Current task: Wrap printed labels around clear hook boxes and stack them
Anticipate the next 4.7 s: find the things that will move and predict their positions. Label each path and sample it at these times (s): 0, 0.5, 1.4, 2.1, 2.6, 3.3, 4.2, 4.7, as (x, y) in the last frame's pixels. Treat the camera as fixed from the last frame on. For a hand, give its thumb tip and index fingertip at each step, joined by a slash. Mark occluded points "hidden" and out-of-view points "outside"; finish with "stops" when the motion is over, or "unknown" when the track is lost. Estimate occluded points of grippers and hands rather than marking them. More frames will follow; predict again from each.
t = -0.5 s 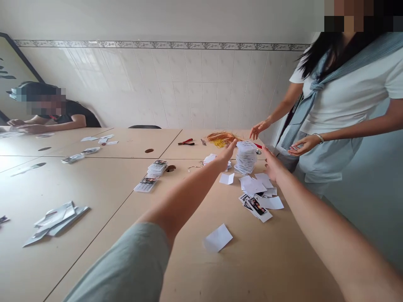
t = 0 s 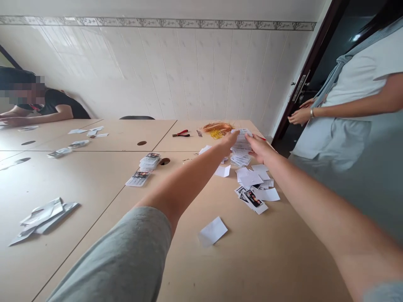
stack of clear hook boxes: (240, 136) (210, 159) (183, 176) stops
black printed label on white backing: (255, 200) (255, 200) (255, 200) (232, 199) (241, 204) (239, 209) (235, 202) (233, 201)

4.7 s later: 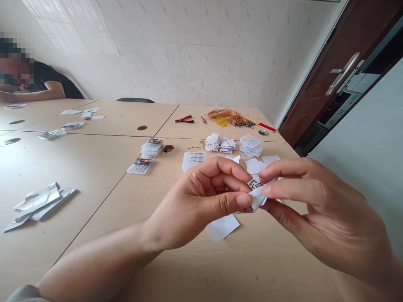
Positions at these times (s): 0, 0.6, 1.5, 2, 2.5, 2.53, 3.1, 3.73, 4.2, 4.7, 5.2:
black printed label on white backing: (257, 197) (264, 207) (258, 199) (265, 196) (256, 229) stops
black printed label on white backing: hidden hidden hidden (250, 191) (251, 205) (251, 205) (253, 194) (254, 196) (253, 192) (266, 183) (276, 209)
clear plastic hook box: (195, 158) (195, 158) (195, 158) (195, 158) (195, 158) (195, 158) (195, 158) (195, 158) (195, 158) (197, 162) (213, 167)
left hand: (253, 194)/(252, 183) (259, 206)/(255, 196) (243, 179)/(239, 176) (248, 186)/(242, 182) (249, 182)/(246, 178) (248, 181)/(245, 176) (238, 173)/(234, 175) (238, 170)/(232, 170) (254, 182)/(256, 189) (199, 174)/(198, 151) (215, 185)/(216, 145)
right hand: (265, 200)/(262, 202) (268, 204)/(262, 223) (276, 201)/(278, 224) (283, 184)/(289, 187) (256, 187)/(254, 200) (257, 187)/(254, 199) (269, 192)/(261, 212) (251, 191)/(254, 153) (249, 191)/(251, 188) (269, 170)/(256, 170) (275, 190)/(267, 197)

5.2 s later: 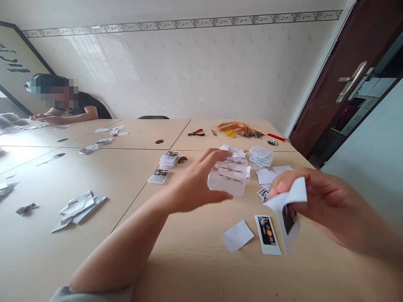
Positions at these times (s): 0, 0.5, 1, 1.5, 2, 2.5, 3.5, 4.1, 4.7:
black printed label on white backing: (288, 213) (283, 265) (278, 272) (306, 256) (291, 237) (284, 231) (281, 231) stops
clear plastic hook box: (228, 176) (245, 201) (258, 211) (255, 199) (253, 201) (252, 198) stops
left hand: (229, 193)/(229, 156) (250, 236)/(243, 170) (252, 260)/(272, 178) (252, 188)/(261, 192) (258, 201)/(265, 196) (260, 207)/(269, 188) (266, 210)/(275, 206) (267, 207)/(273, 198) (264, 205)/(273, 200)
right hand: (286, 195)/(280, 203) (277, 252)/(278, 243) (276, 263)/(276, 254) (284, 213)/(297, 242) (270, 200)/(285, 233) (269, 196)/(287, 228) (268, 195)/(291, 227) stops

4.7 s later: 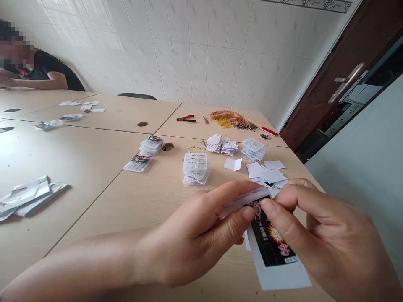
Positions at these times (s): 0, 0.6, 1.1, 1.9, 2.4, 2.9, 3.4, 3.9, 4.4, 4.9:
black printed label on white backing: (275, 239) (276, 240) (276, 239) (274, 238) (274, 238) (266, 227) (255, 220) (260, 226) (259, 233) (249, 216)
clear plastic hook box: (245, 203) (244, 202) (244, 203) (245, 202) (246, 202) (241, 195) (234, 203) (235, 214) (234, 221) (234, 199)
left hand: (258, 210)/(267, 201) (258, 211)/(266, 204) (258, 208)/(266, 199) (257, 208)/(266, 201) (257, 211)/(265, 210) (254, 190)/(263, 194) (245, 184)/(246, 181) (252, 203)/(257, 188) (254, 208)/(266, 187) (249, 208)/(251, 179)
right hand: (265, 200)/(285, 236) (264, 195)/(284, 233) (264, 196)/(284, 234) (262, 198)/(284, 234) (264, 195)/(287, 233) (262, 191)/(266, 222) (258, 195)/(265, 213) (259, 200)/(265, 217) (261, 208)/(273, 224) (252, 212)/(255, 195)

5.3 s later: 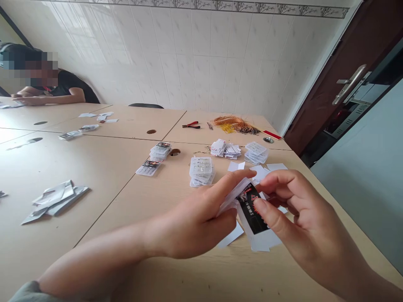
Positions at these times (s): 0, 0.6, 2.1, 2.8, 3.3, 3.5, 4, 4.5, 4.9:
black printed label on white backing: (256, 212) (256, 218) (271, 235) (262, 232) stops
clear plastic hook box: (235, 197) (234, 200) (236, 199) (236, 207) stops
left hand: (234, 212)/(255, 176) (234, 216)/(263, 180) (235, 209)/(258, 179) (240, 220)/(263, 179) (243, 213)/(265, 180) (244, 214)/(266, 180) (247, 207)/(265, 182) (252, 206)/(265, 182) (251, 209)/(266, 184)
right hand: (256, 196)/(260, 193) (252, 199)/(268, 208) (259, 212)/(248, 205) (259, 217)/(247, 206) (258, 214)/(247, 202) (259, 219)/(246, 206) (259, 214)/(246, 205) (259, 216)/(245, 205) (257, 218)/(244, 209)

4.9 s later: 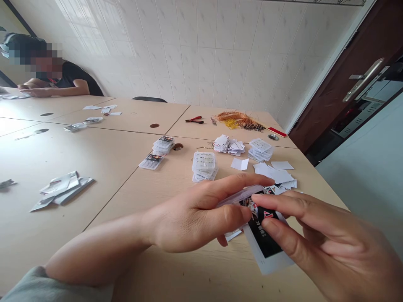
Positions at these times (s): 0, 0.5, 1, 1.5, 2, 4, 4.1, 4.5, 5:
black printed label on white backing: (264, 231) (265, 231) (265, 231) (265, 231) (265, 231) (270, 237) (272, 236) (270, 224) (263, 226)
clear plastic hook box: (241, 201) (241, 201) (242, 201) (242, 201) (241, 202) (232, 219) (232, 220) (240, 212) (239, 211)
left hand: (256, 207)/(272, 182) (256, 205)/(271, 181) (259, 205)/(271, 182) (260, 203)/(272, 183) (257, 203)/(272, 183) (247, 164)/(278, 195) (247, 168)/(277, 193) (257, 200)/(261, 182) (262, 203)/(265, 192)

